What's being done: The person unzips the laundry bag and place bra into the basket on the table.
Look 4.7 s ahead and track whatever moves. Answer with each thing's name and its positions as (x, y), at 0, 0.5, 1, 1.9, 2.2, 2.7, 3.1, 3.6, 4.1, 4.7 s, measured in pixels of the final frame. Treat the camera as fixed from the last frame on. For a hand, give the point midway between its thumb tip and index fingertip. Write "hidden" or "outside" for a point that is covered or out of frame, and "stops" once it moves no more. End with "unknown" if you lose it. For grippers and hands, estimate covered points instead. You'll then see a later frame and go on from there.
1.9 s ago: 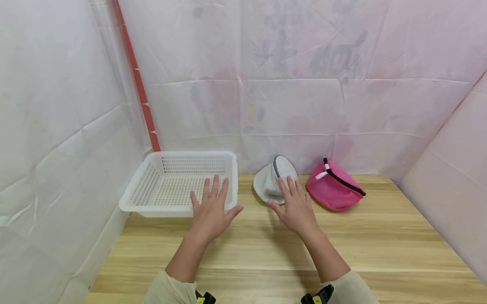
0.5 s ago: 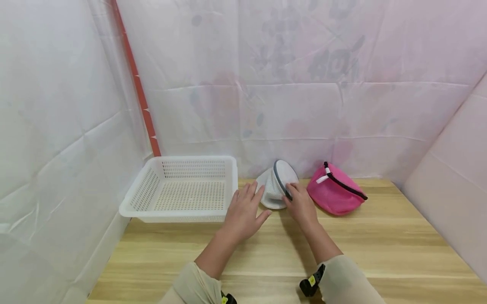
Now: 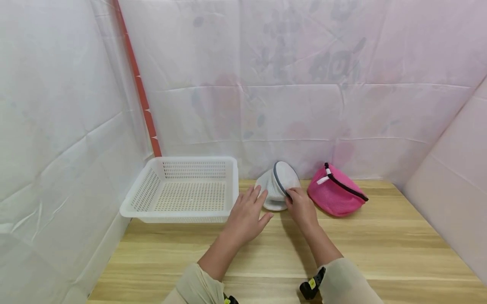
white mesh laundry bag with gray zipper: (277, 185) (276, 192) (274, 203) (270, 211) (269, 214) (267, 216) (265, 220) (263, 223) stops
left hand: (278, 205) (280, 206) (280, 205) (279, 208) (274, 209) (268, 212) (270, 215) (270, 218) (265, 216) (262, 214)
right hand: (295, 196) (292, 200) (289, 207) (286, 211) (289, 213) (288, 212) (278, 216) (273, 220) (281, 219) (282, 218)

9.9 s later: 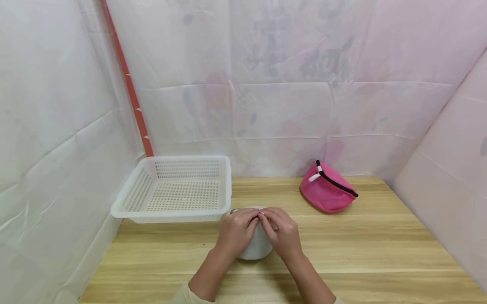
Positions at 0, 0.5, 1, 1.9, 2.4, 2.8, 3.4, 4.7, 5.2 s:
right hand: (267, 218) (273, 216) (275, 216) (271, 218) (278, 214) (273, 216) (269, 219) (276, 215) (271, 217)

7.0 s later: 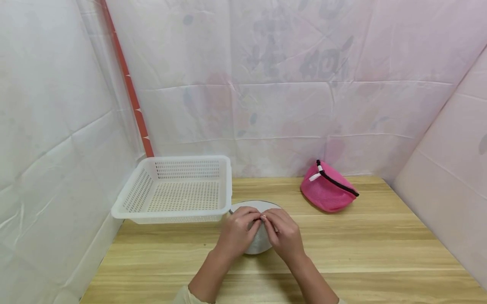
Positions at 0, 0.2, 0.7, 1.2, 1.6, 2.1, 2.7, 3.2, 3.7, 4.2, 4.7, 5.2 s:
right hand: (270, 220) (270, 219) (277, 215) (276, 216) (271, 219) (275, 216) (277, 215) (273, 218) (273, 218) (278, 214) (275, 216) (272, 220)

